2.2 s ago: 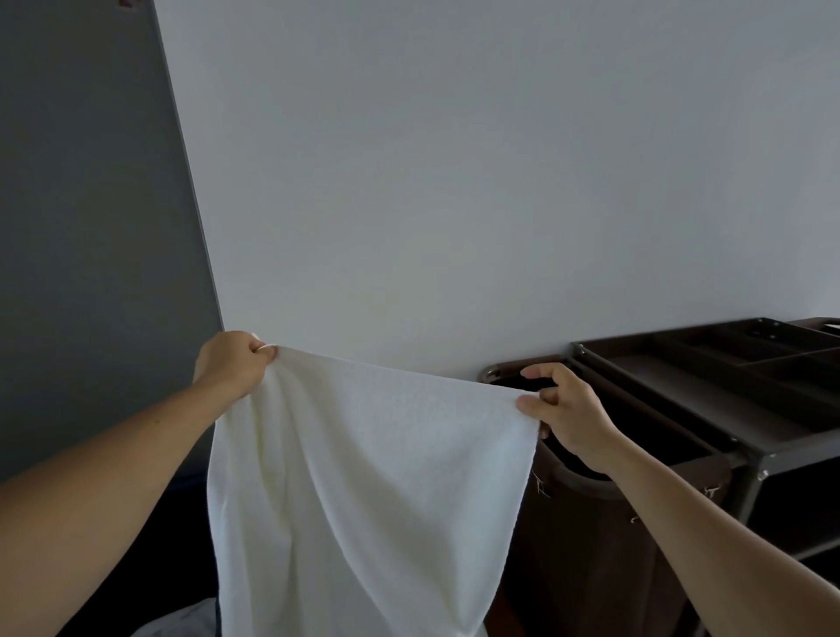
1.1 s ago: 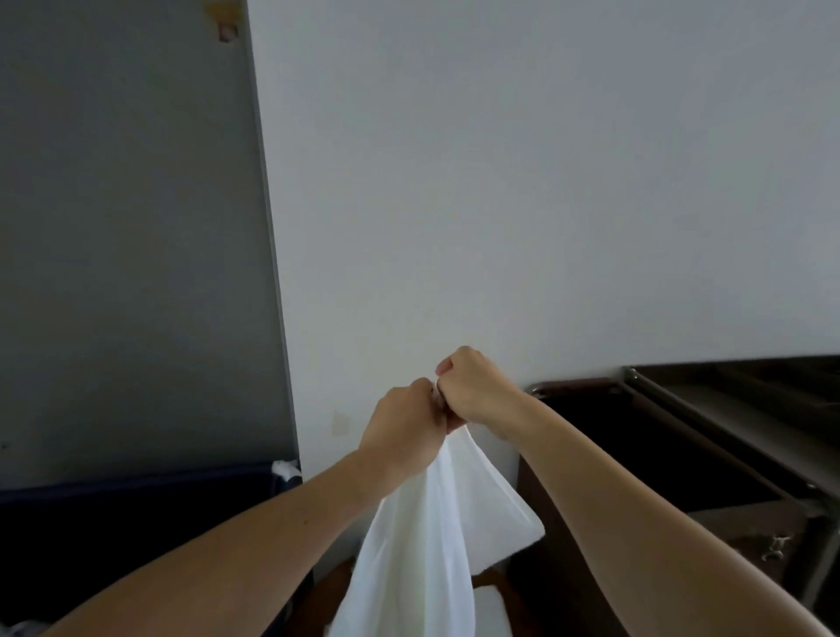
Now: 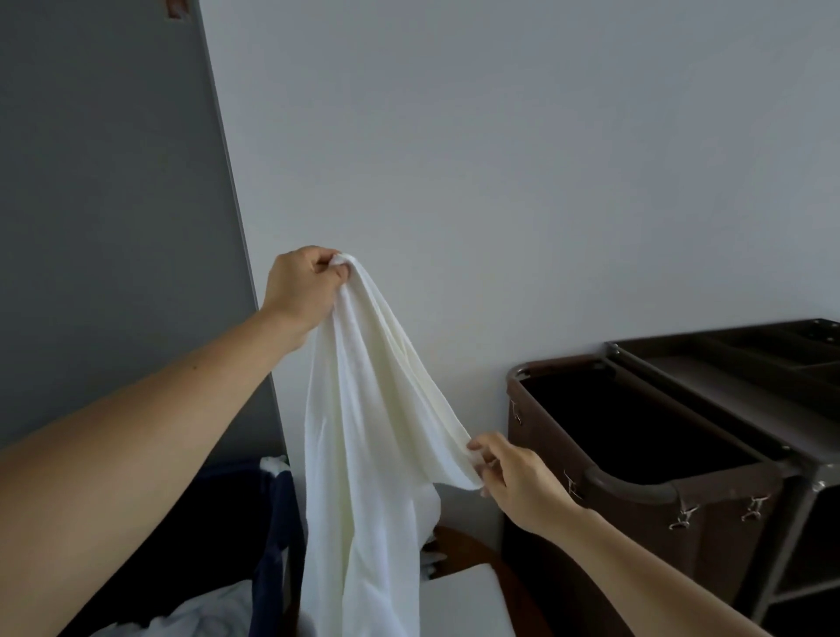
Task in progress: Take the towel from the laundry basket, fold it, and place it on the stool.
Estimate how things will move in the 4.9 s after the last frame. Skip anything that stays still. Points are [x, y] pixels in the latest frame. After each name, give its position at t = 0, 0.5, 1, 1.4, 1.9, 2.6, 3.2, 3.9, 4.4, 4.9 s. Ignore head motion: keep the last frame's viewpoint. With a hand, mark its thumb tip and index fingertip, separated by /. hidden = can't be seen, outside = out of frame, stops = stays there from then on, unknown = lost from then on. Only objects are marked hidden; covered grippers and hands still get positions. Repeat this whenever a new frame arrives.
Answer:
white towel: [374, 447] [361, 438] [356, 442] [351, 449] [377, 389] [379, 402] [388, 411] [413, 364] [405, 568] outside
left hand: [344, 261]/[347, 257] [306, 261]/[310, 250] [314, 262]/[315, 252] [318, 264]/[325, 255] [228, 203]/[233, 206] [227, 205]/[229, 207] [217, 212]/[221, 219] [257, 217]/[259, 220] [217, 409]/[227, 412] [259, 600]/[271, 592]
right hand: [475, 467]/[459, 455] [479, 436]/[466, 433] [444, 472]/[448, 447] [425, 504]/[427, 485] [513, 217]/[527, 243] [512, 167]/[521, 185] [514, 178]/[525, 196] [525, 198]/[533, 215] [532, 351]/[538, 367] [526, 549]/[538, 573]

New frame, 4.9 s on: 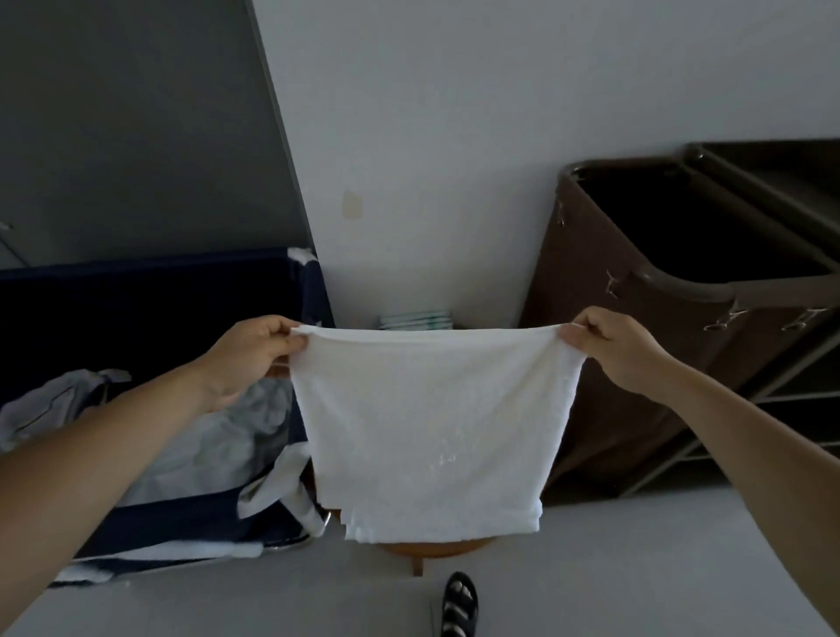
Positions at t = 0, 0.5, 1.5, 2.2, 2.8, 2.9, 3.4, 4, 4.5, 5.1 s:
white towel: [433, 431] [435, 430] [435, 444] [431, 441] [442, 350] [443, 378] [440, 431] [436, 438] [441, 441] [433, 438]
left hand: [302, 341]/[312, 338] [364, 352]/[365, 354] [373, 407]/[349, 419] [371, 449]/[361, 458] [367, 352]/[363, 344] [373, 398]/[367, 395] [369, 448]/[357, 457] [366, 447]/[357, 454] [368, 465]/[358, 470] [369, 466]/[339, 457]
right hand: [560, 326]/[568, 347] [498, 360]/[507, 359] [493, 402]/[507, 404] [496, 453]/[515, 464] [524, 341]/[534, 336] [522, 390]/[533, 387] [511, 429]/[524, 434] [512, 456]/[524, 466] [513, 453]/[525, 456] [507, 445]/[527, 434]

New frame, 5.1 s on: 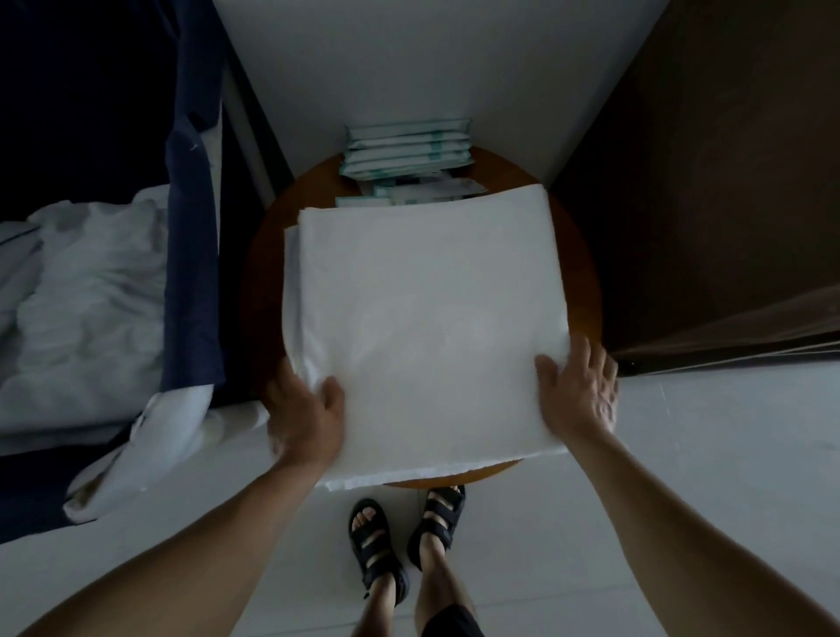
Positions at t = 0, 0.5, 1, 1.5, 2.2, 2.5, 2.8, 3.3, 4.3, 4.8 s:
white towel: [430, 335] [437, 301] stops
white towel: [94, 315] [94, 315] [94, 315] [94, 315] [103, 326] outside outside hidden outside hidden
left hand: [332, 379]/[287, 362] [398, 366]/[368, 318] [311, 266]/[280, 197] outside [23, 320]/[13, 281] outside outside unknown
right hand: [542, 355]/[574, 337] [478, 362]/[502, 314] [366, 278]/[393, 217] [27, 287]/[34, 205] [81, 344]/[93, 325] outside unknown

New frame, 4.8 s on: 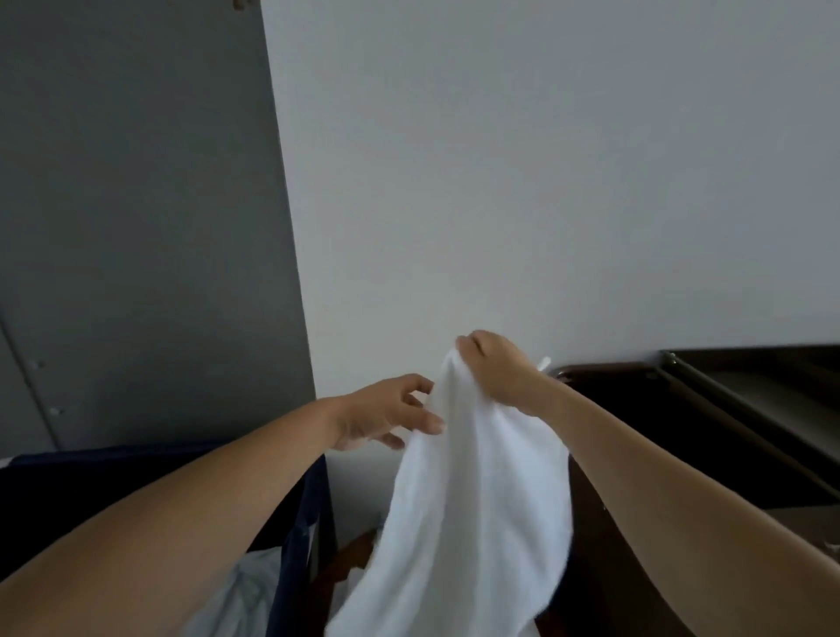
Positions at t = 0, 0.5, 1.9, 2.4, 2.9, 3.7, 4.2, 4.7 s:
white towel: [472, 506] [428, 476] [479, 444] [449, 465] [459, 445] [435, 462] [459, 445] [442, 485]
left hand: [444, 432]/[441, 408] [387, 347]/[368, 342] [453, 404]/[448, 415] [450, 297]/[437, 326] [386, 304]/[385, 339] [395, 321]/[384, 348] [416, 389]/[423, 408] [443, 355]/[429, 377]
right hand: [462, 340]/[471, 366] [493, 388]/[504, 389] [504, 242]/[517, 264] [451, 310]/[463, 331] [514, 253]/[526, 270] [503, 282]/[501, 298] [533, 230]/[550, 243] [480, 310]/[494, 327]

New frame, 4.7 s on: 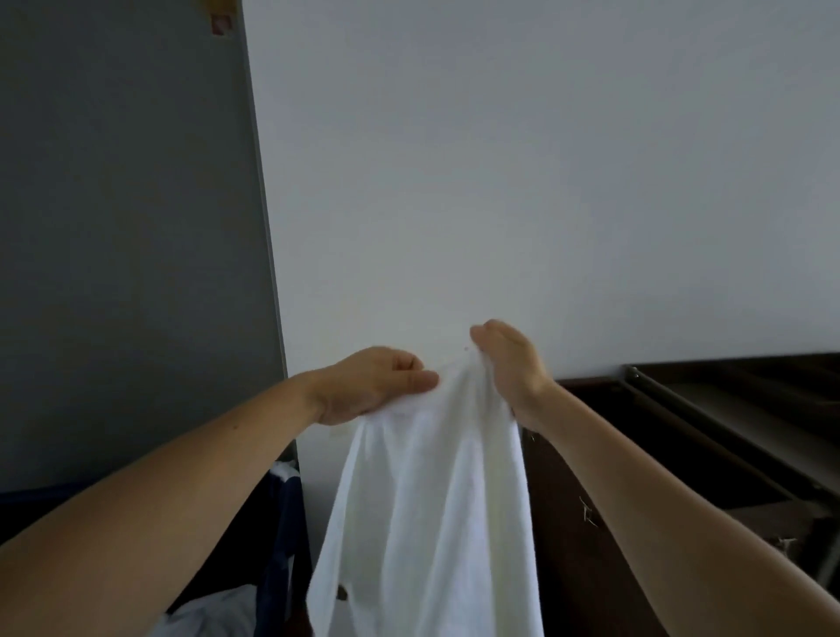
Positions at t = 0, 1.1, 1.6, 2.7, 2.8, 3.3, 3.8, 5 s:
white towel: [440, 506] [463, 476] [445, 517] [446, 404] [450, 377] [448, 402] [443, 415] [434, 448]
left hand: [440, 376]/[424, 398] [346, 393]/[356, 403] [420, 366]/[437, 382] [402, 219]/[407, 236] [387, 167]/[391, 187] [385, 163]/[382, 186] [410, 205]/[412, 233] [361, 224]/[344, 246]
right hand: [472, 333]/[488, 349] [524, 318]/[530, 331] [436, 352]/[438, 366] [453, 252]/[477, 232] [454, 234]/[479, 196] [447, 296]/[471, 279] [499, 363]/[505, 397] [537, 444]/[541, 444]

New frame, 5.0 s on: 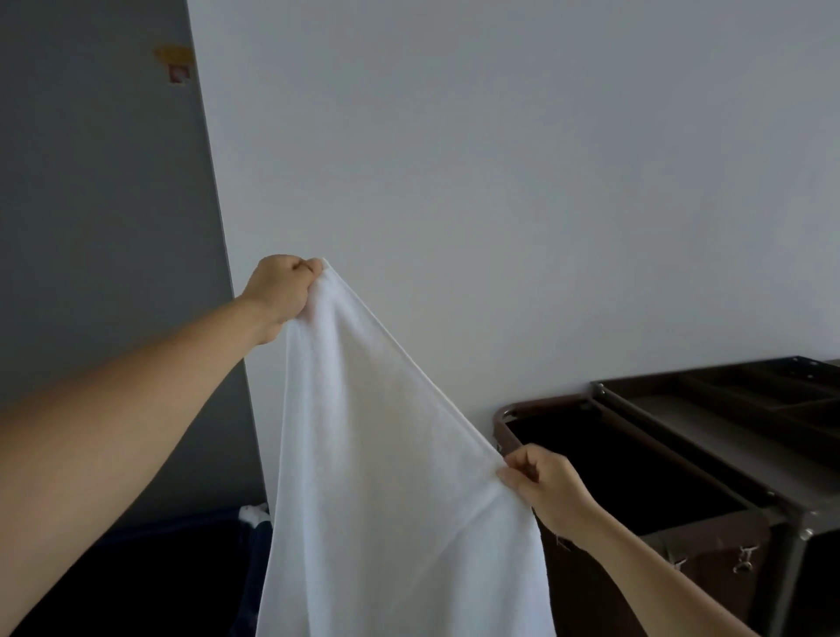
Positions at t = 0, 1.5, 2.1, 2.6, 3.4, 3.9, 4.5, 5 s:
white towel: [394, 486] [392, 495] [376, 504] [377, 499] [400, 543] [405, 566] [396, 537] [375, 470]
left hand: [313, 265]/[296, 287] [347, 311]/[326, 334] [306, 327]/[285, 348] [296, 330]/[276, 349] [320, 384]/[334, 382] [410, 395]/[401, 421] [391, 390]/[388, 386] [342, 270]/[347, 265]
right hand: [499, 473]/[502, 473] [491, 452]/[485, 453] [504, 474]/[484, 467] [508, 443]/[541, 461] [513, 440]/[512, 433] [441, 406]/[427, 397] [441, 420]/[431, 397] [442, 500]/[444, 435]

